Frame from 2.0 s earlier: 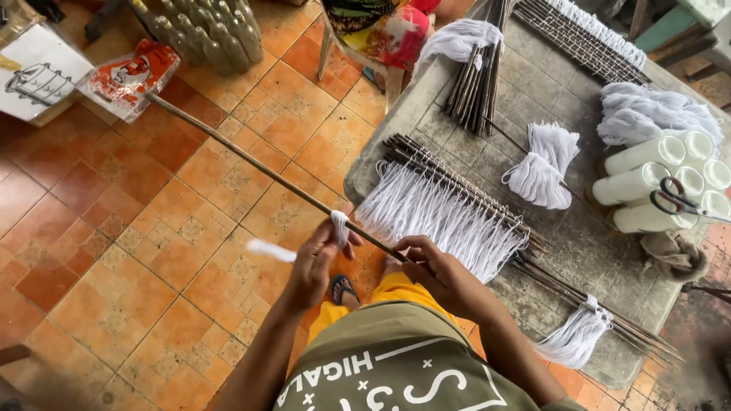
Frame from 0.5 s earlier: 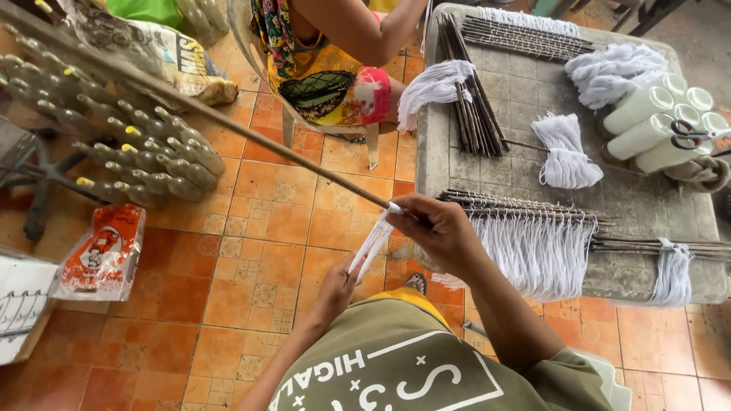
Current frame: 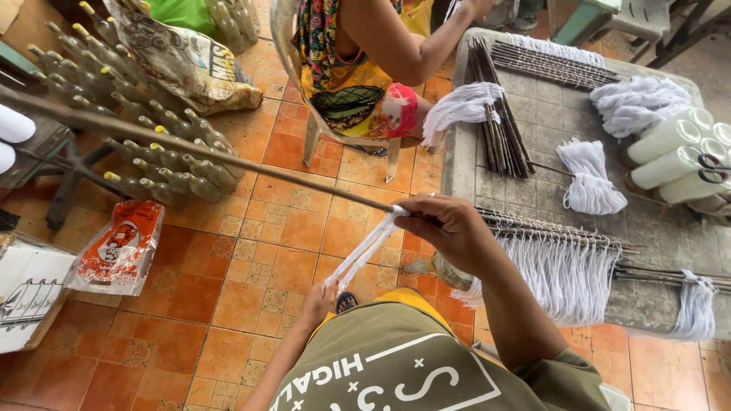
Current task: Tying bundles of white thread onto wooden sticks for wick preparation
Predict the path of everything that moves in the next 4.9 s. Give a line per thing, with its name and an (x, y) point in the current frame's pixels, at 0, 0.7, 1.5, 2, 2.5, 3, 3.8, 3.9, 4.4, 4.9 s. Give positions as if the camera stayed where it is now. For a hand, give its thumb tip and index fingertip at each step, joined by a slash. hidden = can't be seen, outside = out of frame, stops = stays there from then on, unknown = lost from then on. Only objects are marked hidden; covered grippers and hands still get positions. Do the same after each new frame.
long wooden stick: (211, 154) (176, 51) outside outside outside outside outside outside outside outside
bundle of white thread loops: (365, 249) (371, 115) (380, 31) (355, 22) (355, 15) (359, 18) (354, 14) (351, 16) (346, 28) (350, 26)
left hand: (332, 282)/(340, 285) (366, 122)/(360, 117) (369, 37)/(371, 31) (342, 25)/(345, 21) (341, 18)/(342, 14) (345, 17)/(342, 18) (343, 6)/(347, 5) (341, 7)/(347, 7) (340, 18)/(351, 15) (343, 16)/(356, 9)
right hand: (400, 220)/(389, 210) (371, 123)/(367, 120) (378, 36)/(374, 30) (357, 27)/(352, 22) (355, 24)/(351, 21) (360, 30)/(354, 23) (355, 27)/(354, 23) (353, 29)/(350, 23) (347, 40)/(343, 34) (351, 39)/(349, 34)

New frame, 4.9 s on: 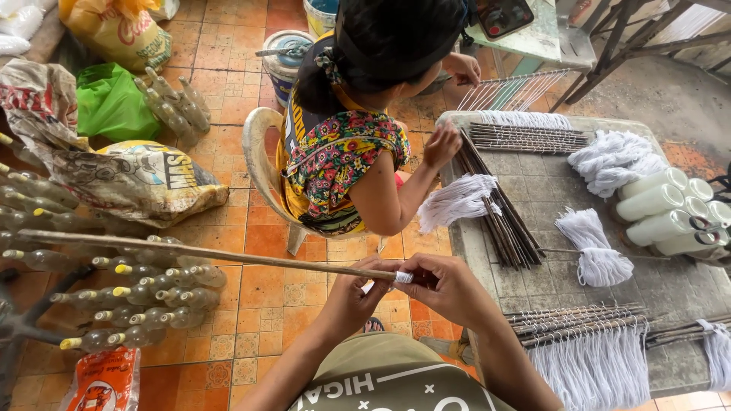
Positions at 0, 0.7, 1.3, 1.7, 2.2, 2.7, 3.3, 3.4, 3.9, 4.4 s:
long wooden stick: (223, 256) (258, 232) (265, 219) (254, 227) (237, 237) (232, 233) (238, 224) (239, 220) (336, 168) (478, 334)
bundle of white thread loops: (401, 277) (420, 266) (425, 257) (418, 263) (402, 267) (396, 265) (394, 256) (395, 254) (432, 280) outside
left hand: (394, 272)/(407, 265) (413, 265)/(423, 258) (416, 256)/(431, 249) (411, 263)/(422, 254) (396, 266)/(408, 257) (390, 264)/(401, 258) (387, 254)/(399, 248) (387, 253)/(397, 246) (401, 252)/(409, 259) (454, 298)/(464, 312)
right hand: (401, 285)/(398, 280) (414, 273)/(418, 269) (417, 263)/(418, 260) (411, 269)/(417, 269) (395, 273)/(400, 271) (389, 273)/(393, 269) (388, 263)/(389, 260) (389, 260)/(391, 258) (454, 289)/(453, 278) outside

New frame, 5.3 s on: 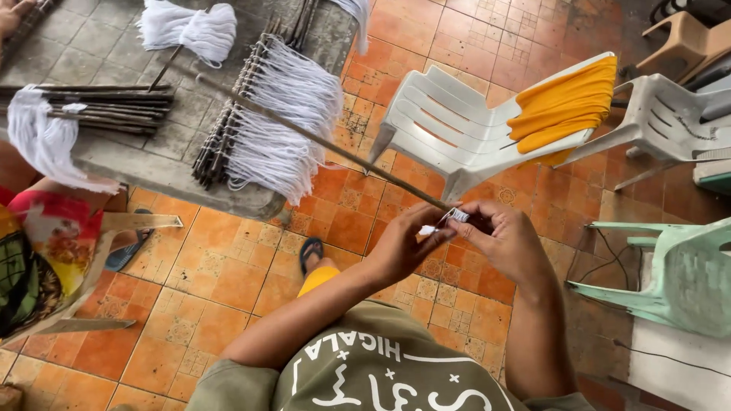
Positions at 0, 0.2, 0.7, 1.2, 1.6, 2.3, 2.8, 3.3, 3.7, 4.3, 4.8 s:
long wooden stick: (326, 144) (356, 124) (373, 58) (367, 29) (328, 13) outside outside (338, 69) (335, 48) (265, 14) (262, 34)
bundle of white thread loops: (445, 221) (444, 196) (432, 95) (444, 27) outside outside outside (371, 4) (367, 2) outside outside
left hand: (462, 234)/(459, 223) (439, 175)/(443, 175) (384, 52)/(397, 61) outside outside (278, 133)/(284, 133) outside outside (362, 108)/(369, 109) (89, 89)/(122, 80) (94, 80)/(127, 70)
right hand: (447, 223)/(446, 215) (463, 191)/(465, 186) (464, 106)/(466, 103) (482, 33)/(484, 32) outside outside outside outside outside outside outside

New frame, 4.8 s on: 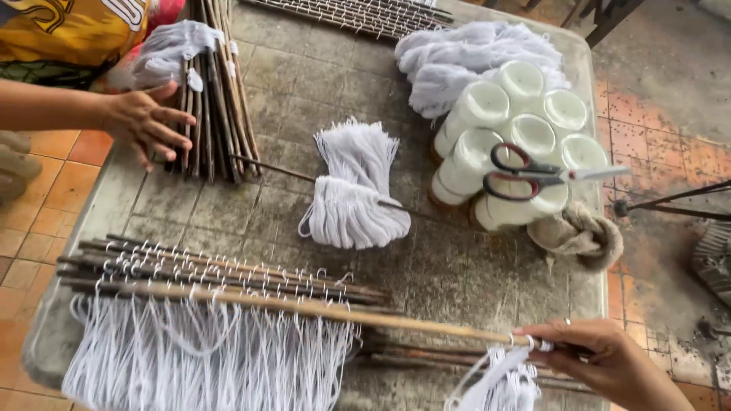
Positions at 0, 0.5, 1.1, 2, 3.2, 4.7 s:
long wooden stick: (326, 311) (317, 358) (363, 347) (420, 326) (317, 332) (356, 332)
bundle of white thread loops: (497, 371) outside outside outside outside outside
left hand: (180, 88)/(195, 126) (232, 229)/(283, 232) outside (308, 409)/(300, 396) outside (324, 371)/(342, 369)
right hand: (540, 361)/(519, 333) outside outside outside outside outside

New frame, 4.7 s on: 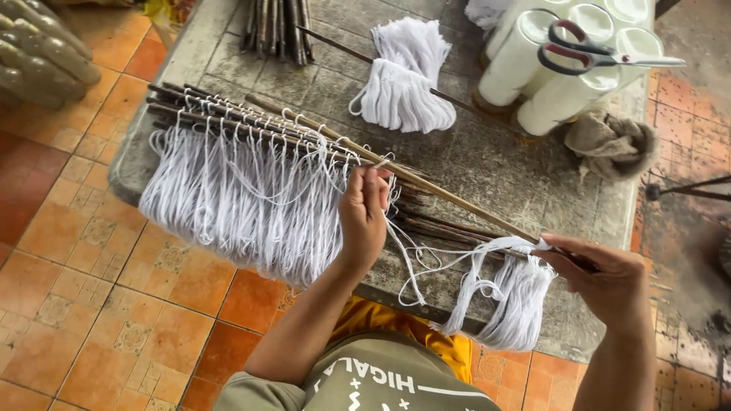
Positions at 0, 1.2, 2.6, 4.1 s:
long wooden stick: (400, 171) (379, 151) (358, 148) (349, 164)
bundle of white thread loops: (480, 258) (487, 254) (419, 204) (323, 187)
left hand: (375, 177)/(389, 183) (427, 220)/(425, 209) (415, 206)/(417, 201) (393, 198)/(359, 151)
right hand: (542, 266)/(549, 240) (532, 256)/(531, 235) (510, 254)/(513, 240) (521, 261)/(525, 248)

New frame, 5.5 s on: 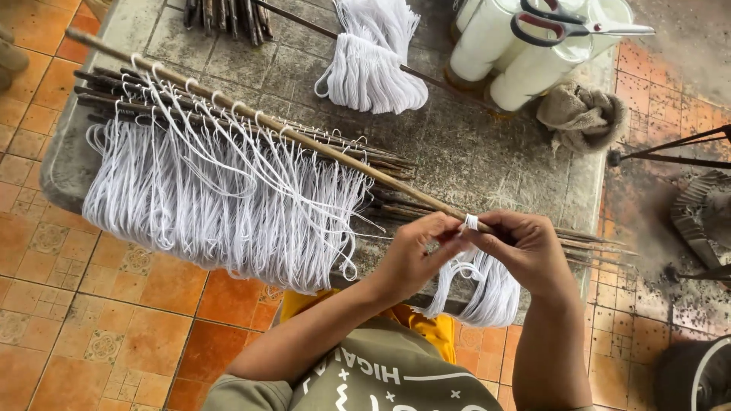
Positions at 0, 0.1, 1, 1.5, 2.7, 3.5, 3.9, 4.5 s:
long wooden stick: (278, 127) (285, 108) (298, 122) (294, 124) (269, 108) (303, 147) (320, 144) (323, 139)
bundle of white thread loops: (274, 171) (274, 165) (287, 164) (280, 169) (282, 153) (292, 169) (306, 176) (297, 173)
left hand: (471, 246)/(472, 235) (452, 228)/(461, 230) (459, 248)/(455, 221) (435, 223)/(442, 225) (450, 227)/(455, 232) (440, 225)/(441, 222) (395, 210)/(393, 179) (369, 200)/(364, 184)
right hand: (462, 238)/(464, 225) (466, 234)/(468, 221) (469, 239)/(471, 229) (470, 242)/(472, 227) (451, 235)/(454, 219) (460, 239)/(463, 230) (470, 237)/(473, 229) (479, 239)/(482, 233)

